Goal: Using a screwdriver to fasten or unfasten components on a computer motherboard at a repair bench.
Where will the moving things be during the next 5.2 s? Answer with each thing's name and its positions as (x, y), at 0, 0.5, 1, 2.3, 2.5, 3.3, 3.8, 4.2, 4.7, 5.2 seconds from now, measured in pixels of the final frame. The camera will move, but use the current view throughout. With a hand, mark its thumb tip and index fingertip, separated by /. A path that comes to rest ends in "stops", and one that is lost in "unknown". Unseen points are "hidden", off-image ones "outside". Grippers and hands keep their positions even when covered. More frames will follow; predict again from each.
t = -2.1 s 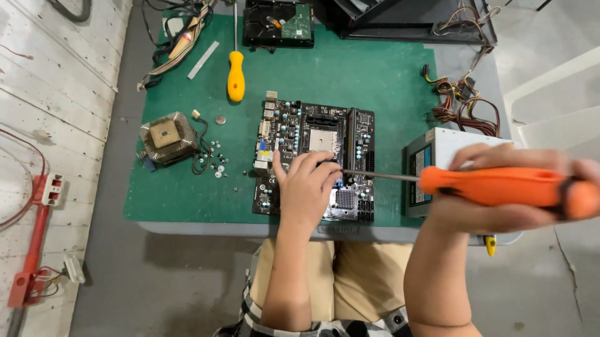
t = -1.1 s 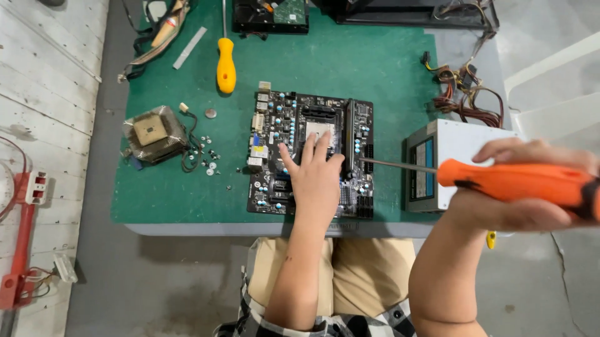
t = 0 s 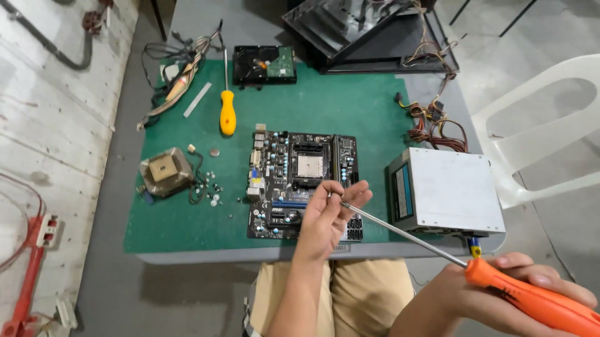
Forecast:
orange and black screwdriver: (483, 274) (485, 264) (498, 235) (351, 137) (350, 139) (346, 141) (347, 127) (345, 137) (336, 137) (325, 141)
small metal screw: (331, 196) (344, 197) (357, 198) hidden hidden hidden hidden hidden hidden hidden
left hand: (339, 194)/(342, 193) (338, 193)/(343, 195) (352, 198)/(357, 200) (316, 179)/(324, 178) (317, 180)/(324, 177) (318, 181)/(323, 177) (313, 181)/(321, 177) (310, 183)/(312, 180) stops
right hand: (567, 330)/(559, 282) (567, 315)/(556, 273) (593, 275)/(534, 238) (368, 123)/(389, 94) (366, 125)/(388, 94) (363, 117)/(387, 93) (362, 96)/(388, 63) (348, 102)/(376, 86) (329, 102)/(360, 83) (326, 112)/(349, 83)

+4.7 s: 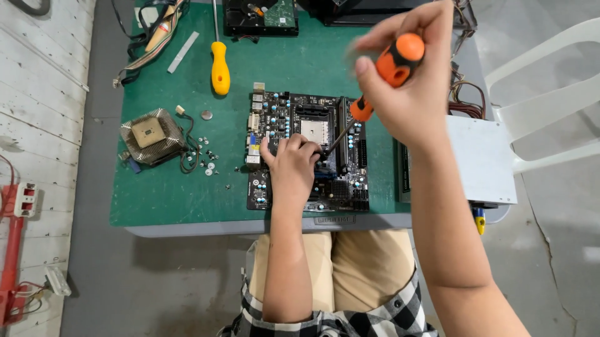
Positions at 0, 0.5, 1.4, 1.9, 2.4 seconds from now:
orange and black screwdriver: (366, 105) (355, 110) (376, 88) (367, 102) (366, 111)
left hand: (316, 154)/(318, 152) (315, 155)/(318, 154) (392, 94)/(369, 71) (387, 123)/(370, 61) (384, 122)/(371, 73)
right hand: (360, 60)/(404, 36) (357, 73)/(397, 33) (371, 49)/(418, 51) (359, 66)/(418, 64) (363, 79)/(403, 63)

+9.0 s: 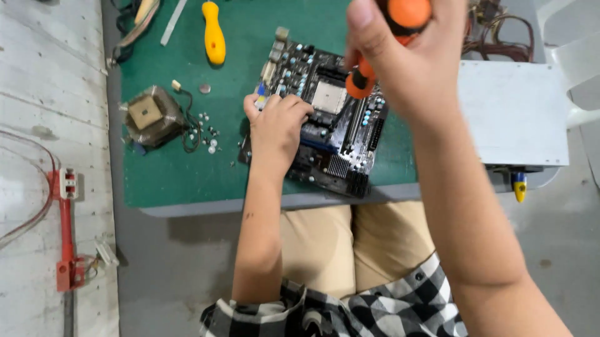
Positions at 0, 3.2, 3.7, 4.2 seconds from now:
orange and black screwdriver: (364, 79) hidden hidden outside
left hand: (297, 122)/(313, 118) (300, 107)/(301, 102) (219, 175)/(217, 159) (244, 156)/(241, 154)

